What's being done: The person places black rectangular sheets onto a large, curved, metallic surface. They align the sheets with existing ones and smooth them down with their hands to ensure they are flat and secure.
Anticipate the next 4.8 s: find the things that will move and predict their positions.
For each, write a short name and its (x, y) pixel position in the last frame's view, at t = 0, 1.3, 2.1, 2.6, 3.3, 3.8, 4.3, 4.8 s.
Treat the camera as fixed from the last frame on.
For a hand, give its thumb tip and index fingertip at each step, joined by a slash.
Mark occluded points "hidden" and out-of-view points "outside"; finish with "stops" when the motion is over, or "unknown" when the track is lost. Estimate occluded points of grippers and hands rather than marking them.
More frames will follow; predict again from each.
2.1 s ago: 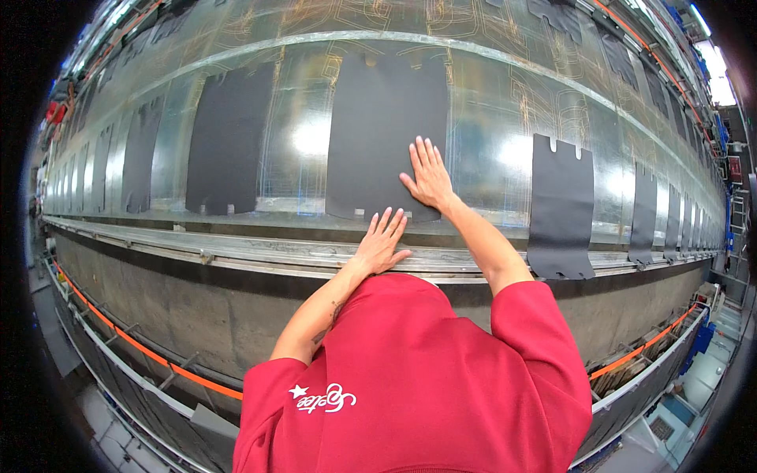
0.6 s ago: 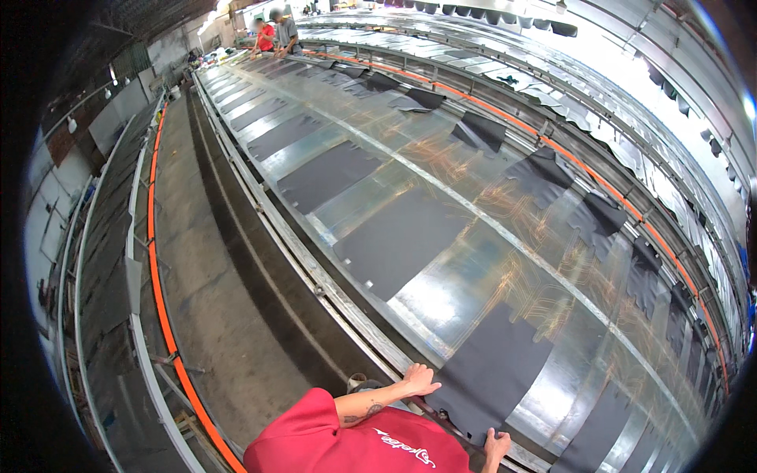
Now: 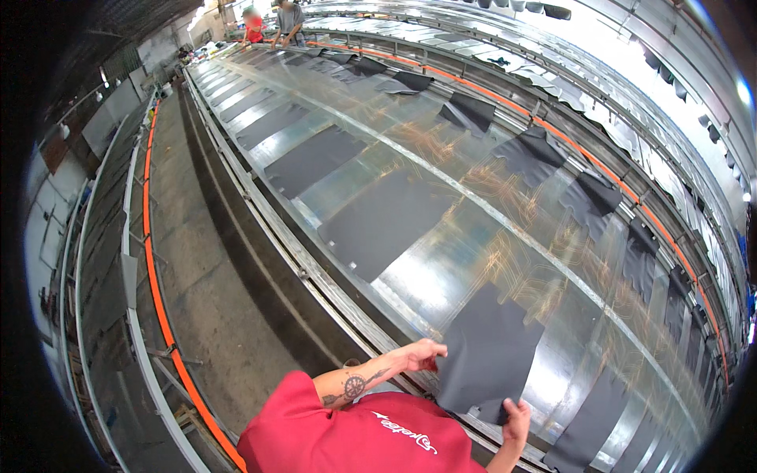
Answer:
black notched rectangular sheet: (488, 352) (514, 304) (510, 316) stops
left hand: (445, 355)/(444, 354) (443, 306)/(447, 297) (436, 317)/(436, 311) (436, 317)/(432, 314) (435, 316)/(430, 315) stops
right hand: (506, 402)/(508, 395) (509, 356)/(505, 360) (500, 375)/(499, 378) (501, 376)/(499, 378) stops

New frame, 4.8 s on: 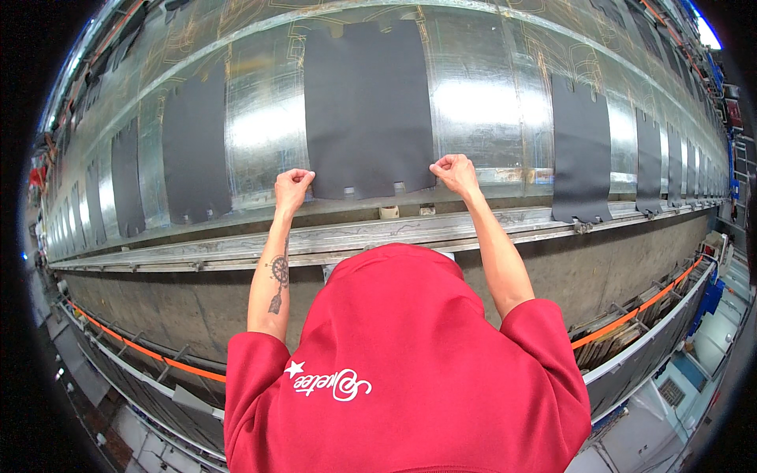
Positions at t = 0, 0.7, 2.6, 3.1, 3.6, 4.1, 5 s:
left hand: (313, 174)/(309, 175) (313, 172)/(308, 176) (303, 123)/(299, 128) (305, 117)/(300, 121) stops
right hand: (433, 167)/(438, 167) (432, 167)/(439, 168) (423, 98)/(426, 103) stops

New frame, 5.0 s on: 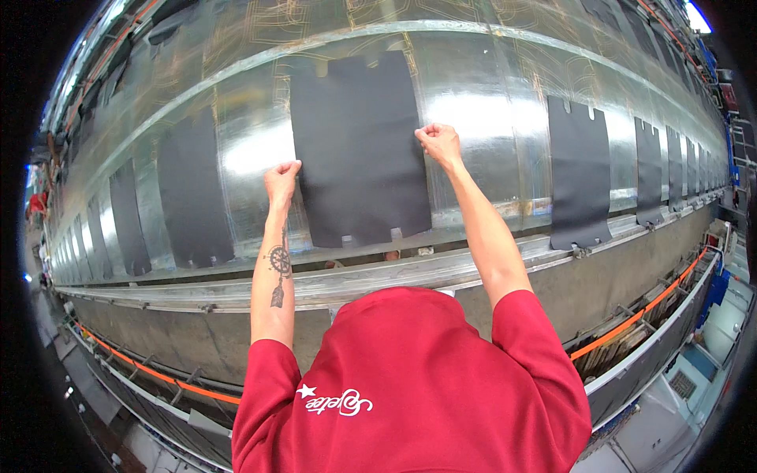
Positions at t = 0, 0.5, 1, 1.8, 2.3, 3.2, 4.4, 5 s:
black notched rectangular sheet: (580, 173) (580, 173) (580, 173) (580, 173) (580, 173) (580, 173) (589, 182) (609, 182)
left hand: (299, 162)/(295, 164) (299, 162)/(296, 164) (299, 161)/(296, 164) (291, 205)/(284, 197) (311, 273)/(293, 263) (314, 267)/(292, 258) (512, 236)/(505, 233) (577, 201)/(573, 208)
right hand: (418, 132)/(421, 136) (417, 131)/(421, 135) (418, 130)/(422, 135) (386, 148)/(391, 140) (353, 245)/(335, 210) (375, 239)/(370, 205) (573, 221)/(581, 215) (626, 196)/(621, 197)

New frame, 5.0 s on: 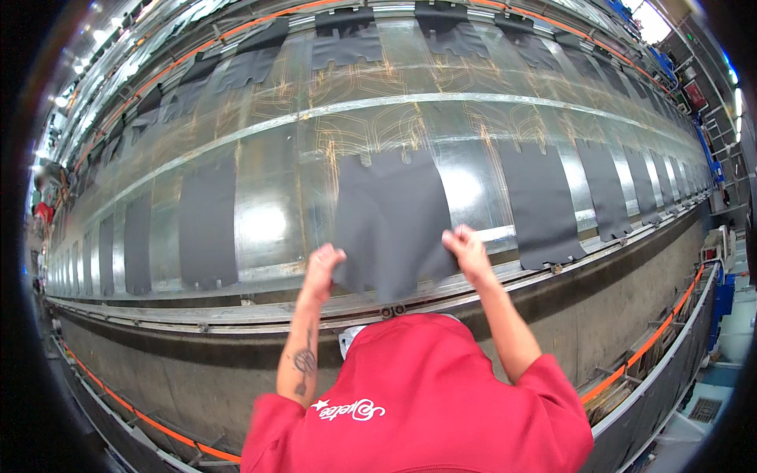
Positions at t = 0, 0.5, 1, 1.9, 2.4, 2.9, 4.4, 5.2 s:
black notched rectangular sheet: (392, 222) (372, 90) (381, 175) (382, 191) stops
left hand: (342, 251)/(333, 258) (294, 110)/(300, 112) (335, 221)/(332, 216) (337, 243)/(334, 241) (337, 243)/(334, 245) (337, 245)/(332, 248) (339, 246)/(334, 248) (333, 221)/(328, 227)
right hand: (444, 235)/(445, 239) (441, 76)/(440, 82) (434, 206)/(434, 211) (437, 227)/(441, 230) (439, 230)/(443, 232) (440, 231)/(443, 233) (441, 233)/(444, 233) (428, 187)/(432, 194)

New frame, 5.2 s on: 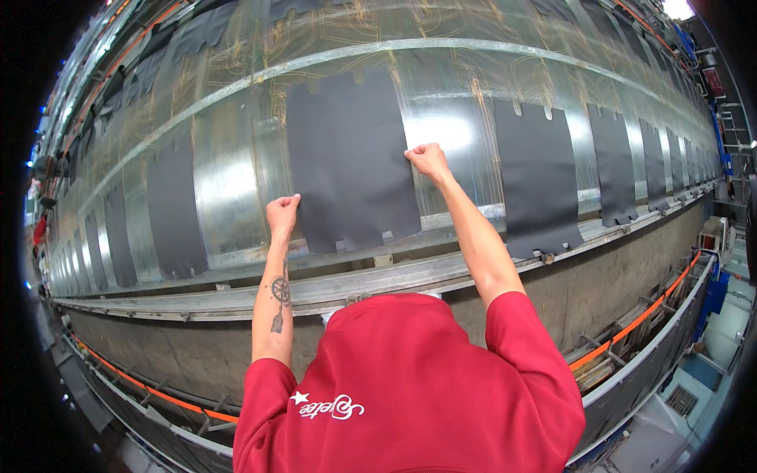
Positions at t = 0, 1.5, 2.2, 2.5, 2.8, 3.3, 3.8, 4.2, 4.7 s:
left hand: (298, 195)/(294, 200) (298, 184)/(294, 185) unknown
right hand: (405, 153)/(411, 159) (402, 128)/(406, 132) stops

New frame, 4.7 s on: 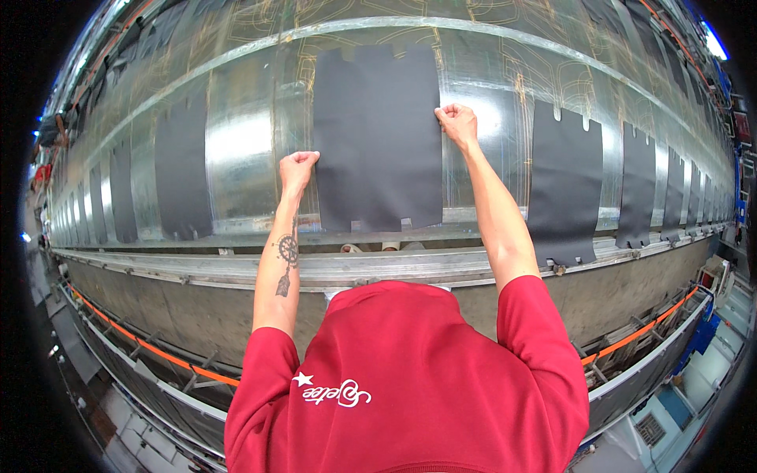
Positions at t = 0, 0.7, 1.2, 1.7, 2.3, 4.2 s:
left hand: (317, 154)/(313, 156) (317, 153)/(313, 155) (313, 170)/(307, 162) (322, 255)/(310, 243) (326, 255)/(312, 241) (532, 241)/(512, 244)
right hand: (437, 110)/(441, 116) (436, 109)/(441, 115) (426, 116)/(434, 113) (362, 230)/(351, 193) (337, 260)/(322, 220) (575, 236)/(588, 231)

